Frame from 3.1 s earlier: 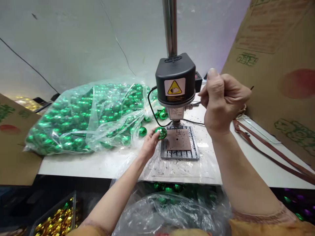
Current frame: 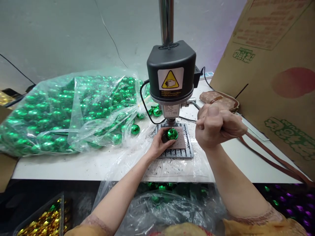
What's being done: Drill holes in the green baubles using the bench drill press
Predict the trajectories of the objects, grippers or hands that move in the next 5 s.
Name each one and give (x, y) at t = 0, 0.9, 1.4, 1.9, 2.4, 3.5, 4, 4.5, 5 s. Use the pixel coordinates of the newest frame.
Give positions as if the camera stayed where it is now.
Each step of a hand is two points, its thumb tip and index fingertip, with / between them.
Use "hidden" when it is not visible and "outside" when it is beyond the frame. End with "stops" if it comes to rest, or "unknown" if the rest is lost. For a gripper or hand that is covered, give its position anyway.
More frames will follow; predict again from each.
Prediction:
drill press feed lever: (198, 108) (200, 104) (201, 100) (200, 100) (201, 99) (205, 99) (203, 103) (200, 107) (199, 109)
shiny green bauble: (172, 134) (171, 134) (168, 195) hidden hidden hidden hidden hidden hidden
shiny green bauble: (135, 130) (135, 130) (135, 130) (134, 128) (142, 130) (171, 134) stops
left hand: (175, 140)/(171, 129) (175, 140)/(170, 129) (171, 213)/(176, 201) (136, 134)/(140, 128) (147, 132)/(142, 124) (174, 139)/(170, 128) stops
right hand: (207, 108)/(204, 128) (209, 96)/(201, 118) (214, 59)/(199, 89) (212, 59)/(198, 89) (214, 57)/(201, 89) (214, 60)/(202, 92) (218, 78)/(200, 107) (212, 97)/(201, 119) (207, 109)/(207, 129)

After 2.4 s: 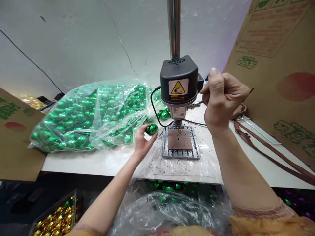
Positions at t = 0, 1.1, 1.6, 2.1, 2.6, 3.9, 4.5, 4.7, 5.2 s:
drill press feed lever: (204, 101) (206, 101) (205, 103) (203, 107) (203, 110) (203, 103) (202, 101) (202, 101) (205, 103)
shiny green bauble: (152, 130) (179, 134) (180, 134) (180, 134) (180, 135) hidden hidden hidden hidden
shiny green bauble: hidden hidden hidden hidden hidden hidden (151, 117) (152, 124) (173, 134)
left hand: (157, 132)/(152, 125) (182, 139)/(178, 129) (182, 139)/(178, 130) (183, 138)/(178, 131) (182, 138)/(178, 131) (166, 187)/(169, 182) (154, 119)/(154, 115) (150, 119)/(153, 118) (174, 136)/(171, 129)
right hand: (212, 70)/(203, 93) (212, 71)/(204, 95) (215, 85)/(203, 107) (212, 99)/(204, 118) (209, 109)/(210, 126) (214, 78)/(203, 101) (212, 80)/(202, 101) (213, 81)/(201, 101) (214, 82)/(203, 104)

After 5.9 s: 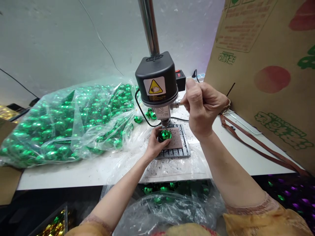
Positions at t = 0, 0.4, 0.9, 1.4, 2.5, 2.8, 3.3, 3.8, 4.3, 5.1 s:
drill press feed lever: (184, 102) (185, 99) (185, 100) (184, 105) (185, 110) (183, 101) (182, 100) (180, 99) (183, 101) (185, 101)
shiny green bauble: (153, 115) (153, 115) (153, 115) (153, 115) (153, 115) (153, 115) (153, 115) (153, 115) (146, 134) (169, 135)
left hand: (170, 138)/(164, 128) (166, 133)/(162, 127) (172, 137)/(167, 130) (173, 138)/(167, 130) (173, 138)/(167, 130) (170, 140)/(164, 133) (144, 159)/(149, 158) (158, 117)/(159, 114) (143, 132)/(144, 126) (172, 140)/(167, 129)
right hand: (188, 81)/(183, 105) (185, 68)/(182, 95) (187, 67)/(183, 95) (191, 93)/(186, 116) (187, 118)/(193, 132) (187, 74)/(183, 100) (187, 70)/(181, 96) stops

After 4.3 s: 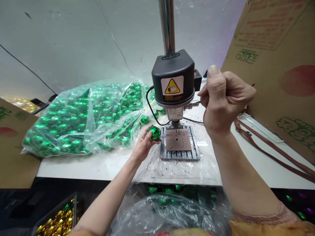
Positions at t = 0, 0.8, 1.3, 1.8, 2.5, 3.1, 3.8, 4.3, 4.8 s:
drill press feed lever: (202, 102) (205, 101) (202, 106) (201, 109) (200, 112) (201, 107) (199, 102) (202, 103) (204, 103)
shiny green bauble: (155, 134) (179, 136) (178, 136) (178, 136) (177, 136) (168, 194) hidden hidden hidden
shiny green bauble: (145, 120) (145, 120) (145, 120) (145, 120) (145, 120) (145, 120) (144, 118) (162, 133) (178, 135)
left hand: (152, 131)/(152, 125) (181, 141)/(175, 130) (181, 141)/(175, 130) (181, 141)/(176, 131) (182, 141)/(176, 130) (171, 216)/(175, 199) (147, 122)/(148, 115) (158, 132)/(158, 127) (178, 138)/(173, 128)
right hand: (210, 68)/(199, 96) (210, 67)/(201, 97) (212, 95)/(204, 118) (211, 108)/(207, 127) (203, 120)/(207, 135) (213, 74)/(201, 101) (213, 74)/(200, 100) (214, 72)/(201, 102) (214, 75)/(203, 101)

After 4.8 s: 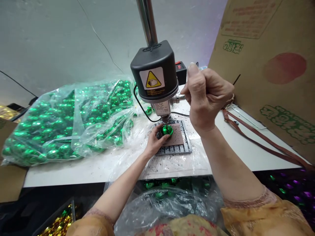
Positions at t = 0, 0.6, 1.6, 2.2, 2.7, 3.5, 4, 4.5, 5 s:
drill press feed lever: (186, 96) (185, 100) (186, 105) (184, 95) (182, 94) (182, 93) (184, 95) (186, 95) (187, 96)
shiny green bauble: (167, 131) (168, 132) (168, 132) (162, 159) hidden hidden hidden hidden hidden
shiny green bauble: hidden hidden hidden hidden hidden (143, 122) (158, 132) (163, 132) (169, 131)
left hand: (170, 134)/(164, 124) (173, 136)/(168, 127) (173, 136)/(167, 126) (170, 160)/(165, 150) (145, 139)/(149, 137) (145, 127)/(145, 120) (157, 132)/(154, 128) (164, 133)/(162, 125) (173, 134)/(168, 126)
right hand: (192, 66)/(185, 95) (193, 87)/(187, 112) (189, 111)/(193, 126) (182, 50)/(183, 84) (190, 49)/(182, 84) (185, 52)/(180, 86) (189, 52)/(182, 88) (190, 56)/(183, 88) (187, 54)/(183, 88)

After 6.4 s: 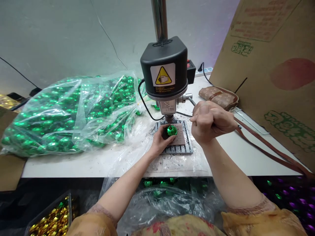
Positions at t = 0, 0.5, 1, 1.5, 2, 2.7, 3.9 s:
drill press feed lever: (194, 104) (195, 97) (192, 99) (190, 95) (192, 95) (194, 97) (195, 97)
shiny green bauble: (171, 131) (167, 141) (153, 184) hidden hidden hidden hidden
shiny green bauble: hidden hidden hidden (138, 109) (141, 115) (162, 131) (171, 131)
left hand: (175, 135)/(171, 126) (172, 143)/(166, 135) (155, 196)/(162, 191) (141, 115)/(143, 107) (143, 117)/(144, 113) (161, 130)/(158, 125) (174, 137)/(170, 126)
right hand: (201, 107)/(202, 125) (205, 57)/(193, 91) (206, 60)/(193, 91) (206, 63)/(192, 91) (206, 64)/(193, 93) (207, 66)/(194, 97) (208, 71)/(194, 99)

